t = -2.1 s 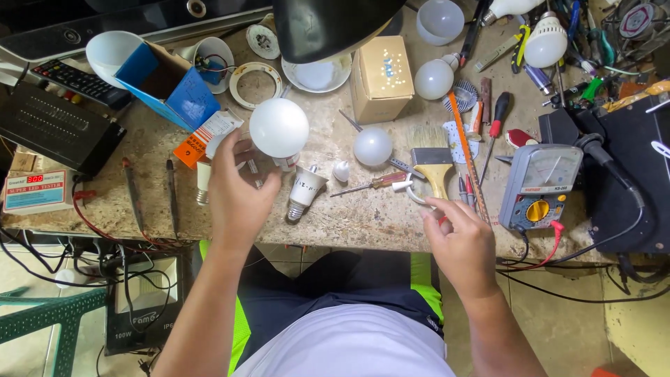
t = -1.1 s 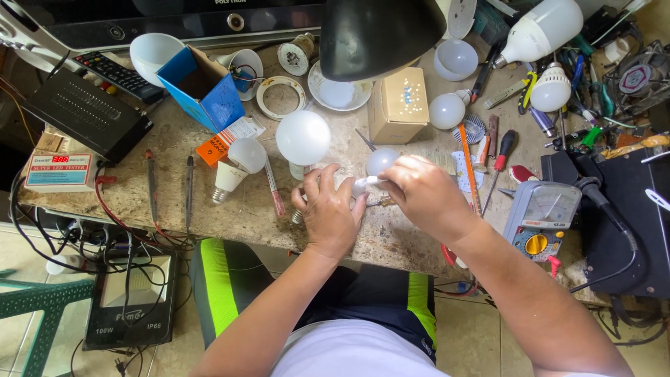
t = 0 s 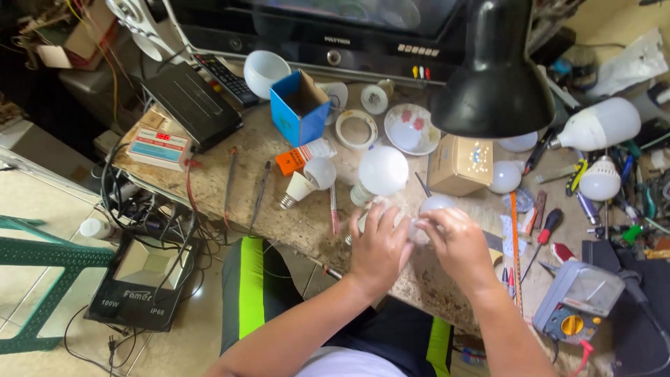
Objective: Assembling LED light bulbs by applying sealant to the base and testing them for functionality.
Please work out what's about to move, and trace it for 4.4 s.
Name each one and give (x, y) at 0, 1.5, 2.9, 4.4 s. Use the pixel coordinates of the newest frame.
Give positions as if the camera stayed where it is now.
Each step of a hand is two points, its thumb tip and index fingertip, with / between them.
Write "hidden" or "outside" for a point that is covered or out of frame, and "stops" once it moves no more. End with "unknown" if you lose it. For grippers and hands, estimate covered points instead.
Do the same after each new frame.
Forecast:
small white glue bottle: (417, 234) (430, 256) hidden hidden
small white pointed cap: hidden (470, 266) (487, 262) hidden
orange and white glue box: (303, 156) (363, 256) (427, 274) (417, 276)
left hand: (410, 244)/(407, 222) (334, 274)/(341, 244) (397, 293)/(409, 267) (395, 296)/(395, 273)
right hand: (418, 223)/(420, 216) (466, 275)/(464, 260) (484, 267)/(474, 256) (438, 296)/(452, 276)

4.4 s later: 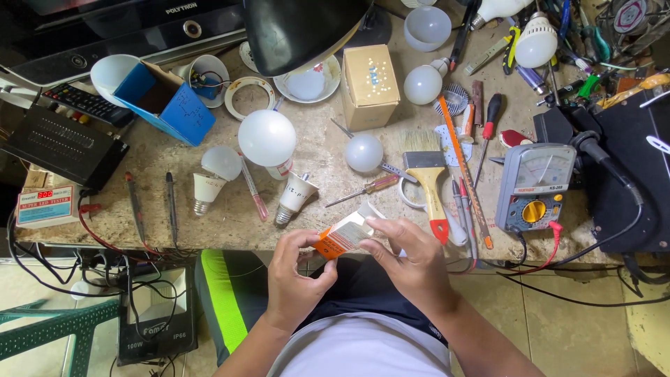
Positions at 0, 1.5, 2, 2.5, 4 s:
orange and white glue box: (347, 232) (332, 233) (341, 232) (351, 211) (168, 204)
left hand: (331, 261)/(319, 239) (346, 241)/(328, 212) (346, 244)/(351, 240) (340, 228)/(357, 221) (168, 215)/(111, 198)
right hand: (364, 248)/(369, 223) (452, 200)/(459, 195) (399, 192)/(398, 181) (391, 198)/(390, 186) (337, 241)/(343, 230)

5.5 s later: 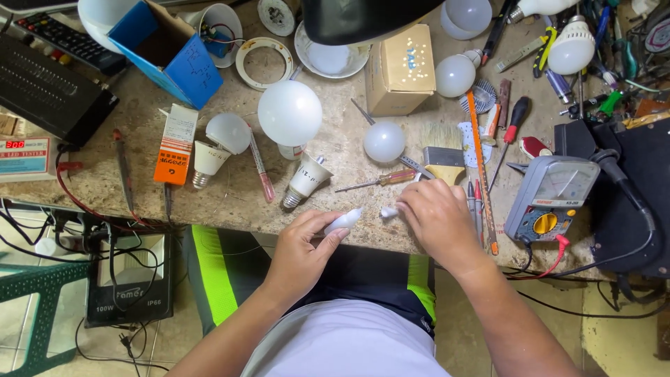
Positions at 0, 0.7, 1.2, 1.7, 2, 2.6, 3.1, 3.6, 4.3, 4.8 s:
small white glue bottle: (343, 220) (327, 208) (327, 208) (193, 323) (172, 330) (164, 323) (220, 367) outside (336, 286) (365, 257)
small white pointed cap: (389, 212) hidden hidden (271, 286) (271, 286) (268, 301) (261, 335) outside (353, 286) (387, 255)
left hand: (343, 230)/(344, 215) (325, 210)/(322, 198) (324, 210)/(315, 201) (197, 326)/(191, 318) (179, 330)/(176, 326) (171, 328)/(171, 317) (227, 363)/(225, 348) outside (341, 289)/(344, 279) (362, 268)/(364, 252)
right hand: (398, 206)/(401, 203) (378, 230)/(380, 220) (384, 221)/(389, 211) (303, 297)/(304, 286) (280, 295)/(285, 291) (244, 308)/(250, 310) (270, 325)/(273, 312) (333, 370)/(335, 357) (363, 288)/(356, 273) (377, 261)/(372, 248)

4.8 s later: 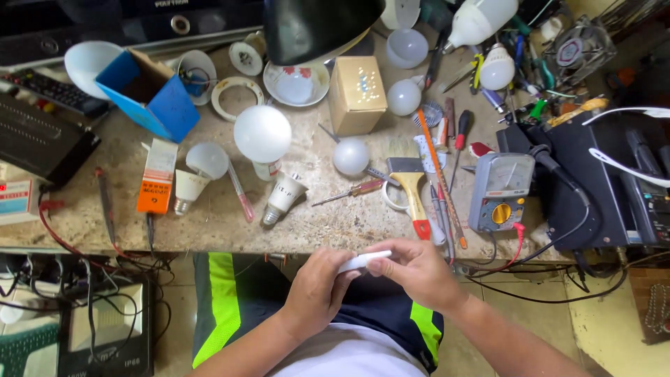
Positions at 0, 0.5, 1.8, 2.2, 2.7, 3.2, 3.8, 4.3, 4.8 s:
small white glue bottle: (356, 262) (399, 127) (383, 117) (383, 117) (388, 115) (387, 133) (142, 199) (108, 162) (112, 151)
small white pointed cap: (379, 256) (410, 115) hidden hidden hidden (405, 110) (235, 134) (92, 154) (94, 141)
left hand: (354, 274)/(355, 257) (278, 234)/(254, 206) (283, 213)/(264, 195) (283, 211)/(257, 195) (281, 209)/(256, 195) (274, 215)/(254, 200) (146, 199)/(133, 191) (112, 166)/(69, 143) (114, 160)/(69, 132)
right hand: (369, 266)/(362, 254) (403, 115)/(405, 118) (353, 199)/(353, 191) (357, 198)/(357, 191) (389, 126)/(390, 103) (380, 144)/(385, 131) (278, 235)/(275, 217) (312, 227)/(311, 208) (269, 178)/(278, 119)

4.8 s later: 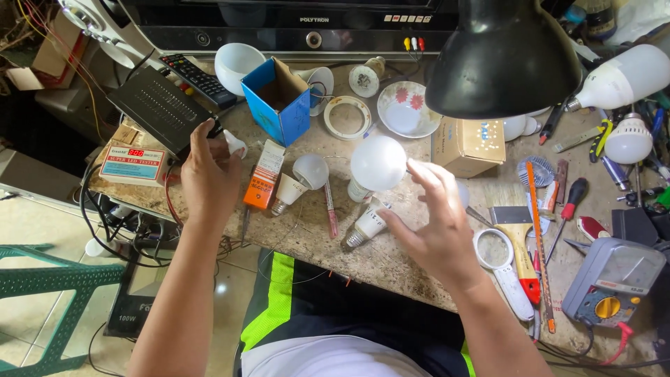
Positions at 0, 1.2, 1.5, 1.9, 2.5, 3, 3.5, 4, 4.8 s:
large white LED bulb with dome and handwriting: (378, 163) (442, 224) (455, 236) (452, 242) (460, 244) (446, 227) (410, 216) (404, 218) (412, 226)
left hand: (236, 155)/(211, 124) (414, 259)/(403, 225) (448, 279)/(439, 247) (458, 289)/(445, 260) (445, 280)/(437, 235) (440, 269)/(420, 231) (415, 256)/(394, 223) (417, 254)/(393, 225) outside
right hand: (382, 214)/(410, 160) (493, 233)/(481, 198) (515, 230)/(483, 195) (508, 234)/(481, 202) (513, 243)/(489, 206) (458, 225)/(470, 191) (474, 202)/(481, 178) (523, 177)/(494, 142) (551, 100)/(487, 63)

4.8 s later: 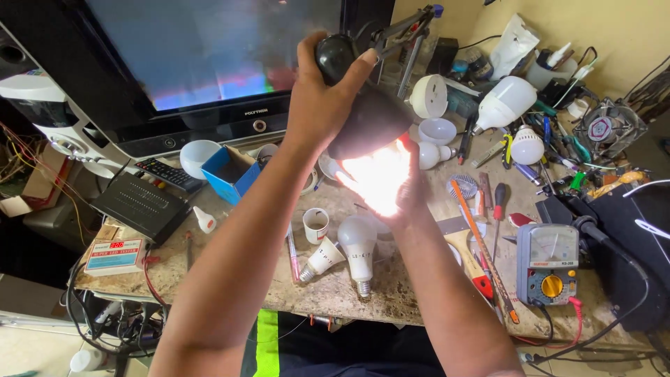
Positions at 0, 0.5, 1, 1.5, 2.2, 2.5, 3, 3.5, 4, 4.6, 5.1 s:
black desk lamp: (364, 113) (359, 122) (361, 125) (361, 126) (363, 126) (363, 127) (363, 127) (367, 128) (363, 119) stops
domeless white LED bulb marked 25: hidden hidden hidden hidden (363, 161) (371, 162) (366, 162) (380, 157) (451, 196) (432, 205) (426, 205)
left hand: (371, 58)/(334, 40) (354, 65)/(323, 60) (355, 68)/(321, 53) (356, 68)/(319, 61) (354, 69)/(321, 60) (358, 68)/(321, 47) (358, 68)/(324, 57) (359, 68)/(325, 55) (356, 70)/(327, 54) (210, 176)/(202, 164) (306, 279)/(288, 260)
right hand: (399, 131)/(365, 117) (360, 159)/(376, 119) (344, 162)/(383, 115) (359, 159)/(374, 125) (386, 146)/(357, 136) (346, 169)/(395, 129) (394, 143)/(352, 142) (356, 169)/(393, 132) (438, 223)/(478, 193) (428, 228)/(456, 199) (410, 245)/(421, 222)

